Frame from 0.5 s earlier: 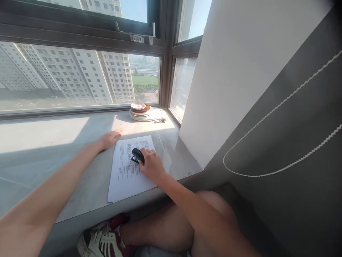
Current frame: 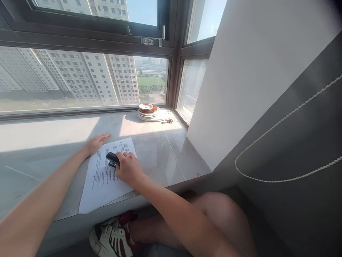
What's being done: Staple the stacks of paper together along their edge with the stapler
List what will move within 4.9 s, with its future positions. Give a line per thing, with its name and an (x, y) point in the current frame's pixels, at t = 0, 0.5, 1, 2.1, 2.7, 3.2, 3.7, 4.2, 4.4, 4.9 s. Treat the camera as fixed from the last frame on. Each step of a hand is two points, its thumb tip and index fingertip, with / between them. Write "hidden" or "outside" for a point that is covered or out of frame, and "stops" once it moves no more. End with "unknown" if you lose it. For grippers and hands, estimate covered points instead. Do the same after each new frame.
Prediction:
black stapler: (113, 160) (114, 159) (117, 160) (171, 151) (163, 158) (162, 157) (162, 153) (160, 147) (166, 143) (155, 158)
stack of printed paper: (107, 175) (107, 174) (109, 174) (152, 164) stops
left hand: (108, 138)/(111, 137) (97, 133)/(101, 133) (95, 133)/(99, 135) (152, 144)/(159, 141) (149, 134)/(153, 136) (138, 129)/(148, 132) (140, 129)/(151, 133) (155, 144)/(157, 143) (150, 137)/(151, 135) (152, 140)/(150, 140)
right hand: (118, 166)/(117, 160) (117, 166)/(116, 159) (121, 165)/(118, 157) (172, 153)/(170, 146) (176, 145)/(171, 149) (175, 149)/(171, 152) (163, 158)/(160, 152) (166, 150)/(158, 148) (171, 148)/(166, 141) (156, 164)/(155, 155)

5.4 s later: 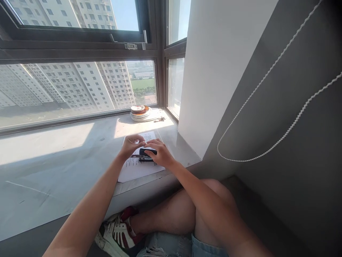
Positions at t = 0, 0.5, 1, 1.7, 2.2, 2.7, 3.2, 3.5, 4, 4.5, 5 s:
black stapler: (148, 154) (151, 156) (151, 156) (151, 156) (151, 156) (151, 156) (149, 155) (150, 154) (156, 147) stops
left hand: (147, 143)/(144, 142) (120, 134)/(121, 134) (115, 140)/(114, 138) (116, 141)/(113, 136) (119, 139)/(115, 134) (116, 141)/(116, 140) (133, 134)/(135, 132) (137, 135)/(141, 134) (146, 146)/(146, 144) stops
right hand: (145, 151)/(143, 148) (164, 138)/(162, 139) (168, 140)/(165, 134) (172, 137)/(170, 137) (173, 137)/(170, 137) (171, 137)/(168, 138) (146, 162)/(145, 147) (151, 157)/(149, 150) (157, 150)/(156, 144) stops

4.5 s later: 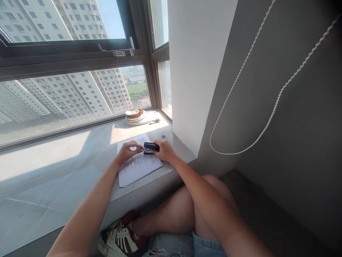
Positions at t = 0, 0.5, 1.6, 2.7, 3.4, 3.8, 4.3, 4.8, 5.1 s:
black stapler: (151, 148) (151, 149) (148, 154) (164, 148) (163, 152) (165, 153) (165, 153) (163, 155) (162, 154)
stack of printed paper: (138, 161) (138, 161) (138, 161) (138, 172) (137, 175) (136, 176) (136, 180) (136, 177) (135, 175)
left hand: (144, 151)/(143, 148) (143, 150)/(143, 149) (144, 156)/(144, 149) (138, 146)/(139, 146) (157, 172)/(162, 167) (158, 178)/(162, 177) (157, 188)/(166, 187) (159, 182)/(165, 179) (155, 167)/(157, 169)
right hand: (152, 151)/(152, 146) (152, 151)/(152, 146) (145, 158)/(145, 152) (164, 151)/(162, 148) (164, 149)/(160, 151) (167, 151)/(163, 152) (168, 151)/(163, 152) (163, 154)/(159, 155) (162, 153)/(157, 154)

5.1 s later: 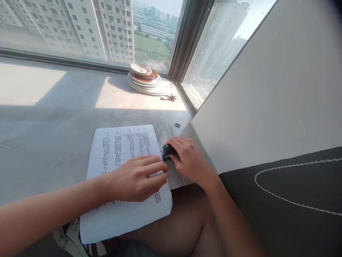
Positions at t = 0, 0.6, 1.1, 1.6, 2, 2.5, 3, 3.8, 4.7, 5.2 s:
black stapler: (170, 151) (170, 147) (167, 147) (164, 148) stops
left hand: (162, 178)/(164, 182) (156, 157)/(162, 156) (156, 157)/(160, 159) (156, 157)/(161, 159) (155, 158)/(163, 159) (156, 158)/(162, 160) (156, 157)/(161, 160) (155, 157)/(161, 160) (154, 156)/(156, 162) (154, 157)/(160, 160)
right hand: (174, 153)/(167, 153) (172, 149)/(167, 148) (169, 137)/(170, 149) (165, 139)/(167, 149) (164, 139)/(166, 149) (164, 139)/(167, 149) (164, 139)/(167, 149) (164, 139)/(167, 149) (161, 141)/(165, 148) (167, 137)/(165, 145)

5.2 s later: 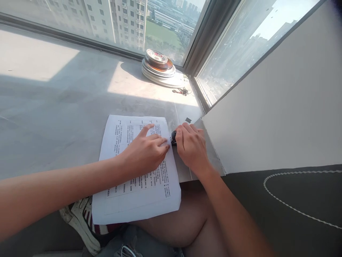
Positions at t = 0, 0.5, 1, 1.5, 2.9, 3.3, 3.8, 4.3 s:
black stapler: (174, 138) (178, 137) (182, 137) (184, 138) (187, 138) (185, 139) (187, 138) (188, 138)
left hand: (165, 148)/(169, 152) (165, 149)/(169, 153) (165, 149)/(172, 143) (164, 149)/(171, 144) (165, 147)/(169, 141) (167, 149)/(171, 148) (159, 147)/(171, 145) (155, 152)/(177, 148)
right hand: (180, 129)/(176, 138) (186, 128)/(183, 139) (191, 128)/(188, 139) (194, 127)/(191, 140) (187, 130)/(188, 138) (188, 128)/(191, 141) (192, 127)/(195, 141) (192, 127)/(193, 140)

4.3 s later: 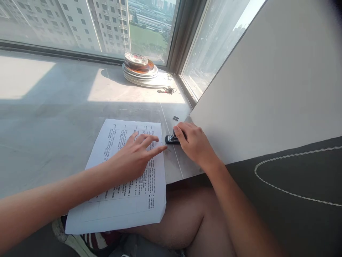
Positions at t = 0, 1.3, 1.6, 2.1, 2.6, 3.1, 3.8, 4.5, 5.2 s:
black stapler: (174, 138) (175, 138) (175, 144) (184, 144) (184, 144) (184, 144) (177, 152) (169, 145) (168, 145)
stack of printed paper: (123, 176) (126, 178) (125, 177) (126, 177) (122, 177) (117, 186) (120, 184) (123, 182) (124, 178)
left hand: (143, 156)/(165, 149) (146, 136)/(145, 126) (144, 134)/(144, 127) (141, 131)/(144, 126) (146, 146)/(164, 146) (152, 162)/(157, 166) (152, 163)/(157, 168) (154, 163)/(158, 170) (160, 158)/(156, 134)
right hand: (175, 126)/(179, 138) (171, 135)/(178, 139) (171, 142)/(177, 146) (176, 181)/(191, 193) (170, 190)/(159, 197) (173, 178)/(168, 177) (179, 153)/(171, 149) (167, 146)/(158, 140) (161, 141)/(159, 143)

